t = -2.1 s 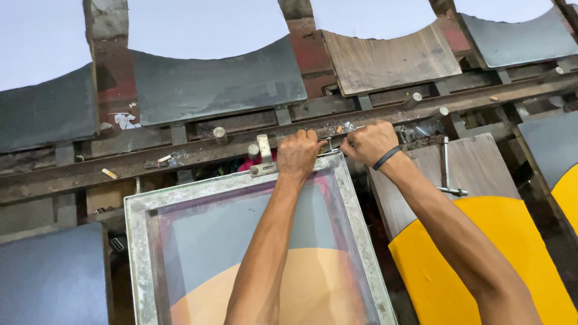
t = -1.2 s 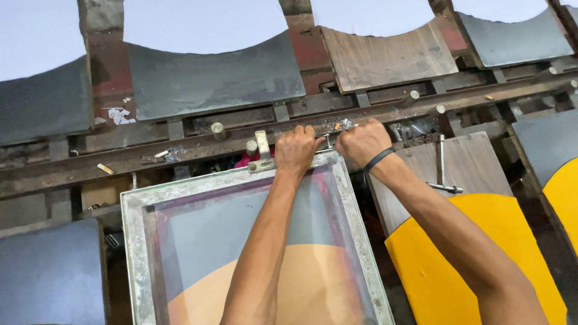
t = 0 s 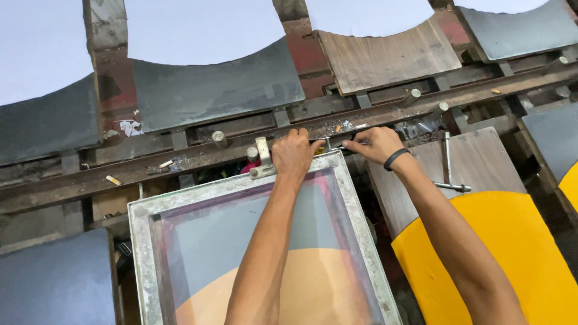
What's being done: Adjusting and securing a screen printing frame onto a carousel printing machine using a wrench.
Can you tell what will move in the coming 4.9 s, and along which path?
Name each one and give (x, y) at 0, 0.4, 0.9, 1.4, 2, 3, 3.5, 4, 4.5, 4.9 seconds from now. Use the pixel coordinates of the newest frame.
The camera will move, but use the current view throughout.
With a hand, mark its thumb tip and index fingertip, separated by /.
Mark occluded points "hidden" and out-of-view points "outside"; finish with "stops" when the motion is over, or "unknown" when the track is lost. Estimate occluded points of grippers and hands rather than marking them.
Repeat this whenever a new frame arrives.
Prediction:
metal screen printing frame with bear design: (260, 266) (260, 266) (260, 266) (260, 266) (260, 266) (279, 280) (284, 299) (285, 313) (283, 307) (282, 306)
silver open-end wrench: (343, 136) (338, 136) (344, 139) (330, 131) (336, 133) (331, 135) (374, 207) outside outside (414, 321)
silver open-end wrench: hidden hidden hidden hidden (263, 184) outside outside outside outside outside
left hand: (320, 147)/(303, 144) (320, 147)/(304, 144) (320, 147)/(304, 143) (321, 144)/(305, 140) (275, 190)/(250, 207) unknown
right hand: (345, 144)/(356, 150) (344, 138)/(356, 142) (348, 132)/(364, 139) (329, 146)/(335, 149) (328, 144)/(332, 146) (326, 142)/(323, 149) (370, 214)/(370, 220) outside outside outside

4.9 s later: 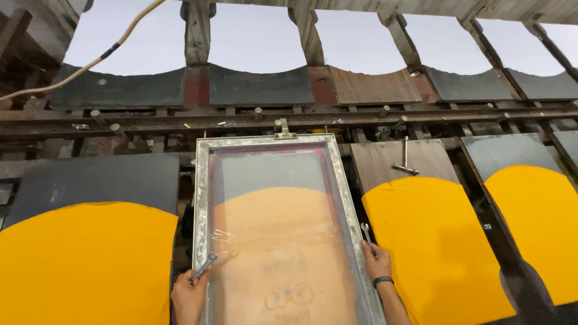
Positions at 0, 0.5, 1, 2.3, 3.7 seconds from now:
metal screen printing frame with bear design: (278, 242) (277, 241) (277, 239) (283, 239) (287, 231)
left hand: (209, 271)/(195, 290) (208, 269)/(195, 288) (207, 267)/(196, 287) (209, 265)/(197, 285) (204, 269)/(197, 276)
right hand: (364, 243)/(374, 260) (363, 241)/(373, 259) (364, 239)/(375, 256) (365, 239)/(375, 257) (361, 233)/(365, 244)

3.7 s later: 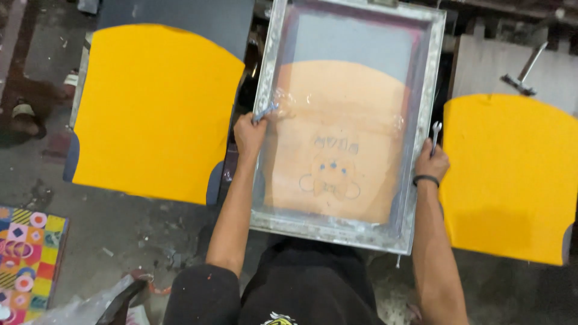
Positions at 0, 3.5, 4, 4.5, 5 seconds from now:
metal screen printing frame with bear design: (343, 122) (338, 135) (337, 136) (336, 132) (341, 118)
silver open-end wrench: (435, 137) hidden hidden hidden (440, 124)
silver open-end wrench: (263, 114) hidden hidden hidden (251, 115)

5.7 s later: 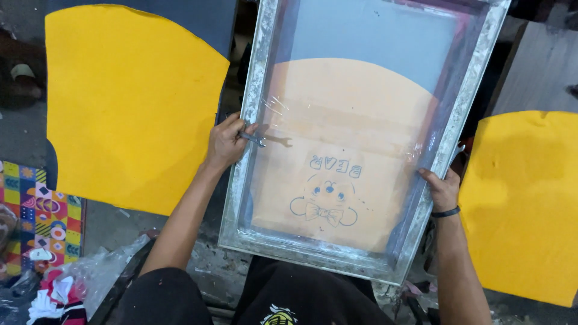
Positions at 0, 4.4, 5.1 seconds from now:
metal screen printing frame with bear design: (352, 131) (347, 116) (340, 138)
silver open-end wrench: (458, 151) (451, 166) (440, 202)
left hand: (257, 123)/(236, 138) (268, 88)/(248, 79) (251, 171)/(227, 156)
right hand: (417, 166)/(428, 166) (434, 163)/(439, 163) (420, 197)/(438, 194)

